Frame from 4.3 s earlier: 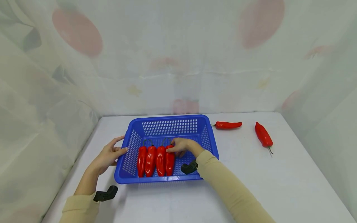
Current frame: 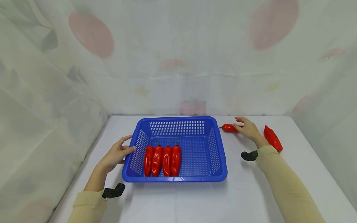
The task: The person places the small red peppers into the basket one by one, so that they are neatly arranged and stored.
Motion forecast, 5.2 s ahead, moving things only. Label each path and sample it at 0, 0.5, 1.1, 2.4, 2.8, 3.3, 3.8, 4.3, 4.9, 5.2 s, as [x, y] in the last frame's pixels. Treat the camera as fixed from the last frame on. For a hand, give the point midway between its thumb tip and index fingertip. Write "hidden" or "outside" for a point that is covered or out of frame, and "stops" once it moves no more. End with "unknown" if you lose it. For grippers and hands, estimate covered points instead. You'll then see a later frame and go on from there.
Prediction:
slender red pepper: [231, 128] [232, 127] [232, 128] [233, 128] [233, 124] [232, 119] [229, 116] [226, 115] [218, 115] hidden
right hand: [232, 121] [232, 125] [231, 127] [231, 128] [231, 124] [229, 119] [226, 116] [223, 113] [214, 112] unknown

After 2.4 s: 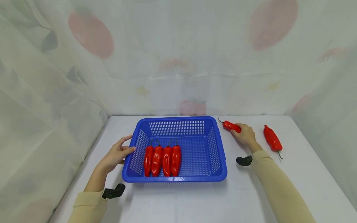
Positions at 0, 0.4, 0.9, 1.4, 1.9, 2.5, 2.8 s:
slender red pepper: [233, 128] [233, 124] [232, 119] [229, 116] [226, 115] [218, 115] hidden
right hand: [231, 128] [231, 124] [229, 119] [226, 116] [222, 113] [213, 112] unknown

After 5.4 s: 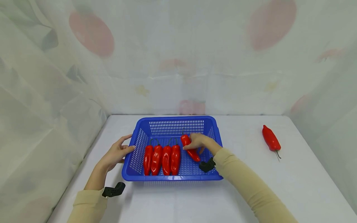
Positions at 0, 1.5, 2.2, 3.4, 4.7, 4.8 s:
slender red pepper: [190, 149] [188, 157] [189, 157] [186, 160] stops
right hand: [183, 147] [183, 148] [181, 148] [181, 150] [188, 135] [191, 133]

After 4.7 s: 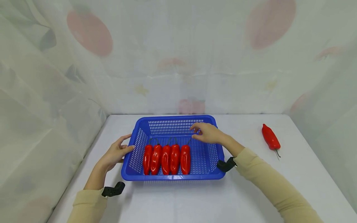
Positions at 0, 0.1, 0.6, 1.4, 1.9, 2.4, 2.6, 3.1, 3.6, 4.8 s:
plump red pepper: [271, 137] [271, 137] [271, 137] [271, 137] [271, 137] [271, 137] [271, 137] [269, 137] [263, 137] [259, 138]
right hand: [188, 134] [190, 133] [205, 124] [237, 119] [254, 119] [265, 127] [268, 130] [266, 134] [260, 134] [257, 131]

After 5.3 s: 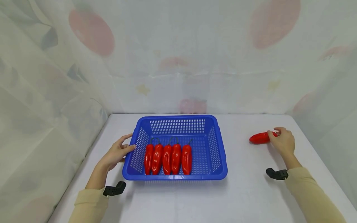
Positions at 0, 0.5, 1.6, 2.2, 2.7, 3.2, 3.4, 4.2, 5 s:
plump red pepper: [263, 138] [263, 137] [259, 140] [259, 140] [258, 140] [257, 139] [257, 139] [255, 132] [246, 126]
right hand: [270, 131] [273, 136] [259, 131] [260, 132] [257, 134] [256, 133] [255, 133] [253, 126] [245, 118]

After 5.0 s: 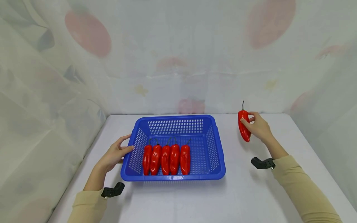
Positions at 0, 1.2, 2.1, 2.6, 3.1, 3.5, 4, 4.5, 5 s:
plump red pepper: [244, 126] [222, 124] [203, 133] [200, 137] [196, 142] [196, 147] [195, 152] [196, 155] [196, 158]
right hand: [243, 117] [220, 114] [199, 123] [195, 127] [191, 132] [190, 138] [189, 143] [190, 146] [191, 150]

